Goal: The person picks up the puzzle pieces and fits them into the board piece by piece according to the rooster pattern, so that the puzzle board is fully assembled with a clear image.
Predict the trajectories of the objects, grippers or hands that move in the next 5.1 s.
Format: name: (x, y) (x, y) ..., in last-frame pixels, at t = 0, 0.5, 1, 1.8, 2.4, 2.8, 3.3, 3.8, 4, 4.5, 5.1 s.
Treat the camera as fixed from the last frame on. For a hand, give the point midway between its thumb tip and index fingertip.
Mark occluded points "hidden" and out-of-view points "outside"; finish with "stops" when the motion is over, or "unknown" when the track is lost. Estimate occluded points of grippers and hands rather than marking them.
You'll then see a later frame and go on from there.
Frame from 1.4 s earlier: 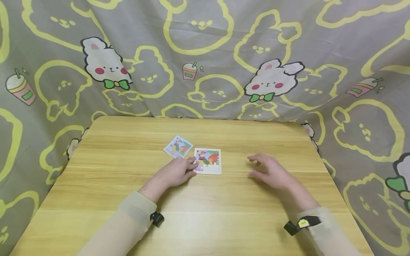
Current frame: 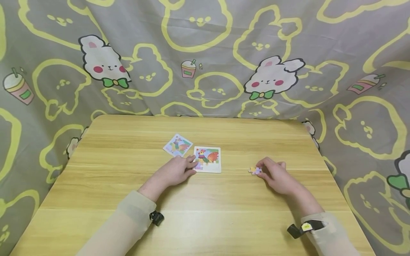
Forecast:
yellow and lavender puzzle piece: (255, 171) (246, 165) (227, 165) (208, 166) stops
right hand: (259, 172) (249, 166) (229, 165) (211, 166) (209, 167) (208, 167) (207, 168) (209, 168) (209, 168) (213, 167) (245, 166)

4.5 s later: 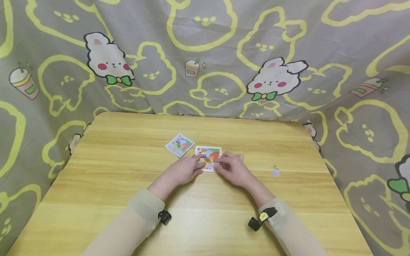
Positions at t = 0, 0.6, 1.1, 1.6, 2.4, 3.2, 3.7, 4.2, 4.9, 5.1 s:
green and lavender puzzle piece: (275, 171) hidden hidden (278, 168) (276, 170) (264, 166) (250, 163) (234, 161) (219, 164) (217, 165)
right hand: (214, 166) (247, 166) (270, 167) (278, 169) (276, 171) (267, 164) (251, 161) (236, 161) (220, 163) (219, 164)

